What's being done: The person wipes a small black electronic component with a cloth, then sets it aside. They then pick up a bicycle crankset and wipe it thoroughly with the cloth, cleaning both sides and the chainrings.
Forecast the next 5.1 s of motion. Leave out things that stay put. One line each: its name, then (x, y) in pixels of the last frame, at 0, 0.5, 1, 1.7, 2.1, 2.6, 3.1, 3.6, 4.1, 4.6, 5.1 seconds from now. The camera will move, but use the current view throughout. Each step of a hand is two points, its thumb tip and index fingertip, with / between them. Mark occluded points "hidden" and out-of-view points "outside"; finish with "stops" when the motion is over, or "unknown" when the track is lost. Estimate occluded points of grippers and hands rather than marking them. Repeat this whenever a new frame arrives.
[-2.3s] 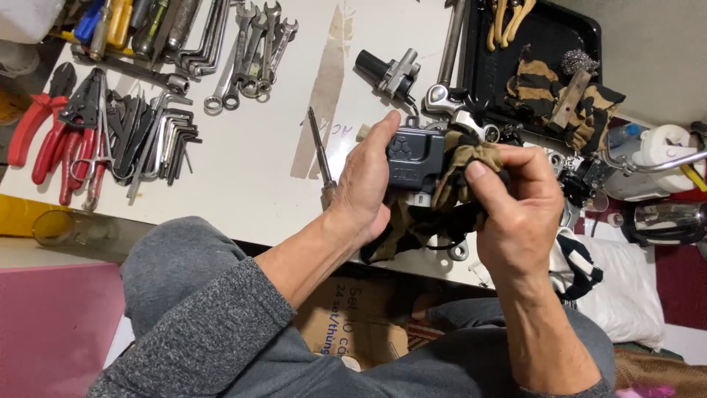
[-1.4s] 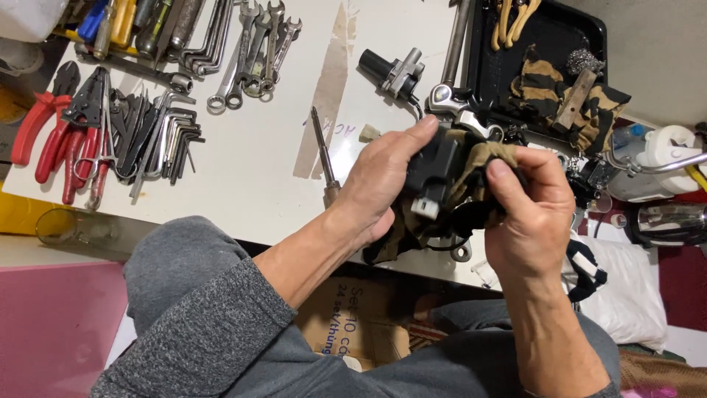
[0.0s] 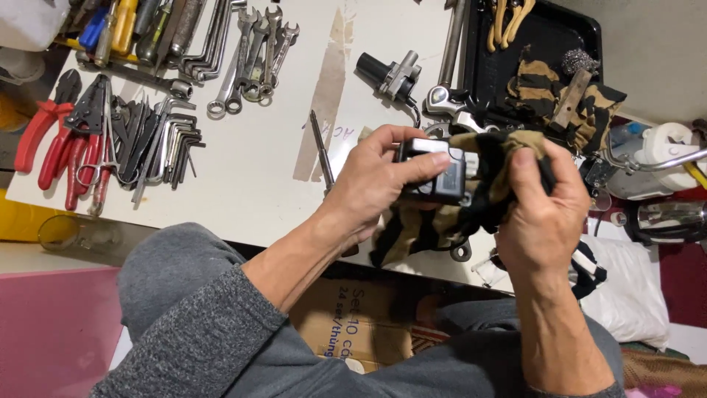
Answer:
black and tan striped cloth: (458, 210) (437, 216) (441, 224) (476, 189) (446, 214) (447, 218) (450, 220) (446, 216) (460, 212) (459, 222) (492, 189)
left hand: (439, 164)/(431, 138) (435, 156)/(426, 128) (450, 183)/(447, 156) (441, 202)/(426, 165) (450, 190)/(446, 136) (453, 193)/(445, 145) (460, 199)/(454, 148) (454, 188)/(444, 143) (460, 187)/(449, 142) (462, 205)/(461, 161) (450, 186)/(455, 145)
right hand: (517, 155)/(514, 140) (469, 189)/(466, 174) (472, 205)/(487, 173) (509, 175)/(543, 143) (446, 201)/(457, 157) (459, 195)/(460, 166) (461, 191)/(468, 177) (461, 190)/(466, 160) (473, 180)/(473, 169) (484, 186)/(484, 172) (559, 160)/(547, 141)

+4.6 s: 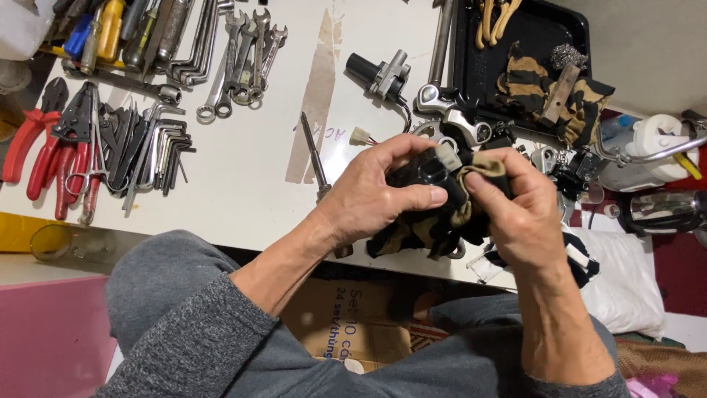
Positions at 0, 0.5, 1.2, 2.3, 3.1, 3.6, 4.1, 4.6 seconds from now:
small black electronic module with white connector: (423, 175) (429, 168) (436, 167) (436, 185) (440, 187) (436, 167) (430, 163) (426, 172)
black and tan striped cloth: (444, 216) (474, 181) (482, 180) (479, 193) (470, 199) (487, 183) (465, 196) (458, 215)
left hand: (444, 198)/(442, 155) (432, 181)/(435, 140) (452, 191)/(450, 138) (452, 210)/(459, 161) (448, 208)/(459, 162) (448, 195)/(446, 141) (446, 190)/(443, 138) (444, 199)/(449, 147)
right hand: (466, 179)/(466, 165) (536, 149)/(524, 131) (515, 155)/(523, 136) (494, 191)/(504, 162) (475, 182)/(471, 145) (520, 165)/(515, 137) (485, 185)/(483, 161) (476, 195)/(471, 175)

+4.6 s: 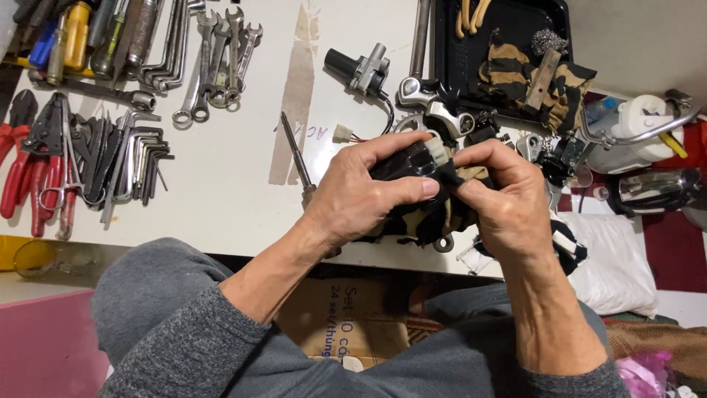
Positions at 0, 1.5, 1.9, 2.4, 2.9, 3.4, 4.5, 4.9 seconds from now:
small black electronic module with white connector: (409, 166) (415, 178) (408, 184) (406, 186) (415, 187) (392, 176) (400, 181) (392, 166)
black and tan striped cloth: (444, 208) (450, 175) (428, 196) (427, 201) (435, 195) (414, 200) (448, 187) (437, 203)
left hand: (427, 193)/(431, 139) (413, 146)/(418, 164) (410, 135)/(416, 140) (408, 134)/(416, 139) (420, 146)/(426, 146) (390, 121)/(415, 154) (402, 127)/(411, 156) (381, 110)/(405, 131)
right hand: (461, 187)/(455, 167) (485, 143)/(484, 131) (417, 172)/(436, 135) (429, 170)/(430, 160) (453, 149)/(449, 140) (419, 170)/(413, 165) (461, 149)/(462, 141) (469, 167)/(465, 161)

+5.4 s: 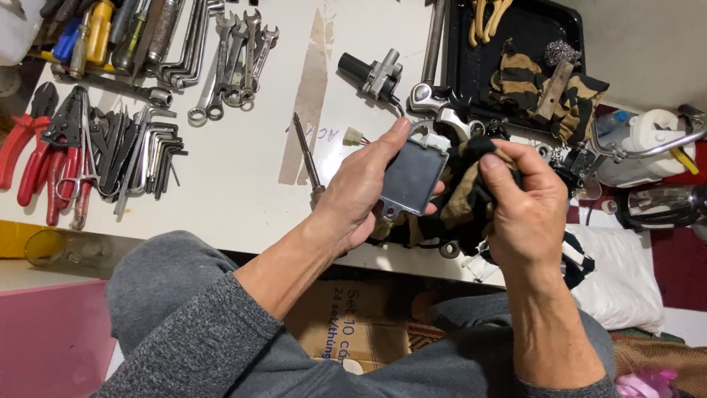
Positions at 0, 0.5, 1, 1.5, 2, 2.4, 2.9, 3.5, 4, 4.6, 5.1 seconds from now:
small black electronic module with white connector: (412, 176) (409, 177) (412, 180) (416, 186) (419, 176) (427, 190) (418, 190) (401, 183) (398, 178) (393, 167) (390, 172)
black and tan striped cloth: (458, 201) (462, 199) (463, 198) (459, 203) (451, 210) (470, 203) (461, 196) (419, 216) (414, 212) (410, 204) (398, 216)
left hand: (403, 122)/(425, 146) (412, 161)/(423, 149) (418, 157)/(423, 158) (432, 161)/(431, 150) (446, 179)/(433, 151) (448, 171)/(436, 158) (424, 147)/(427, 164) (403, 138)/(413, 158) (388, 134)/(399, 156) (384, 121)/(391, 158) (379, 120)/(387, 161)
right hand: (488, 164)/(484, 146) (487, 164)/(485, 148) (485, 158)/(485, 148) (472, 169)/(472, 153) (453, 180)/(453, 165) (493, 157)/(490, 146) (466, 160)/(471, 139) (417, 198)/(424, 188) (424, 200)/(414, 201) (407, 187)/(417, 162) (409, 186)/(403, 170)

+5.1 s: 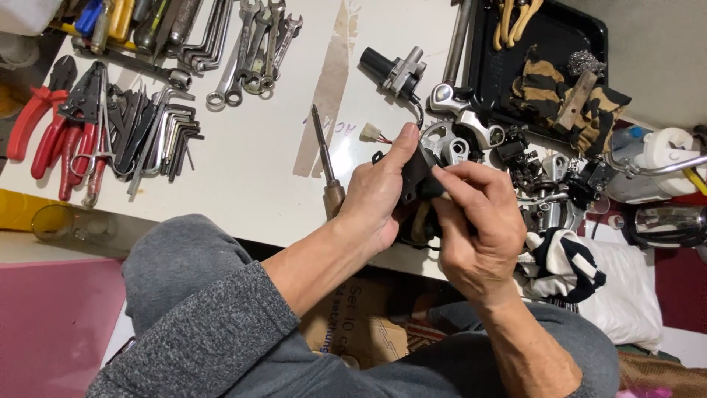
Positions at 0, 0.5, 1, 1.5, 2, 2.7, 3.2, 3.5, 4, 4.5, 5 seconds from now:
small black electronic module with white connector: (416, 176) (426, 168) (431, 165) (428, 163) (431, 164) (430, 165) (422, 160) (425, 163) (439, 175) (441, 188) (449, 178)
black and tan striped cloth: (424, 221) (441, 206) (435, 218) (424, 220) (431, 219) (438, 220) (440, 219) (441, 220) (453, 216) stops
left hand: (411, 123)/(413, 164) (421, 130)/(415, 165) (426, 129)/(421, 168) (419, 126)/(403, 149) (425, 136)/(410, 157) (433, 137)/(415, 165) (434, 134)/(397, 150) (434, 138)/(403, 154) (441, 145)/(424, 156) (447, 156)/(435, 161) (475, 174)/(451, 170)
right hand: (437, 192)/(433, 175) (459, 175)/(461, 169) (447, 185)/(448, 182) (435, 195)/(437, 192) (455, 187)/(456, 181) (463, 183)/(461, 180) (463, 189)/(461, 188) (462, 187)/(462, 185) (472, 175)/(474, 169) (486, 170)/(485, 160) (486, 178)/(485, 168)

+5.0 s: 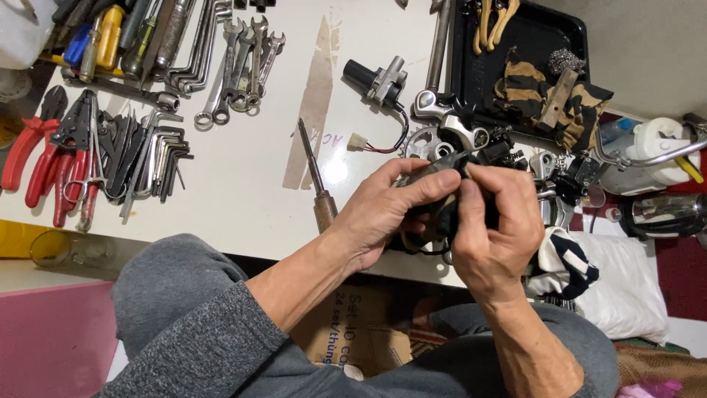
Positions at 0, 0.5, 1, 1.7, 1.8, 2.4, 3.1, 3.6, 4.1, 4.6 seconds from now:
small black electronic module with white connector: (431, 180) (423, 198) (423, 177) (433, 189) (437, 186) (420, 182) (408, 164) (435, 76) (400, 28) (381, 15)
black and tan striped cloth: (442, 219) (431, 220) (423, 223) (434, 225) (444, 219) (437, 240) (419, 241) (429, 227) (424, 221) (406, 225)
left hand: (453, 175)/(434, 172) (450, 164)/(430, 174) (425, 131)/(433, 168) (440, 150)/(444, 188) (444, 149)/(449, 184) (430, 163)/(419, 176) (418, 153)/(410, 165) (446, 74)/(430, 68) (410, 22)/(398, 26) (386, 4)/(376, 14)
right hand: (466, 177)/(465, 168) (455, 180)/(458, 168) (442, 181)/(440, 171) (449, 185)/(449, 179) (467, 181)/(469, 170) (461, 199)/(459, 191) (457, 224)/(451, 213) (457, 237)/(451, 221) (446, 235)/(439, 213) (429, 240)/(418, 231)

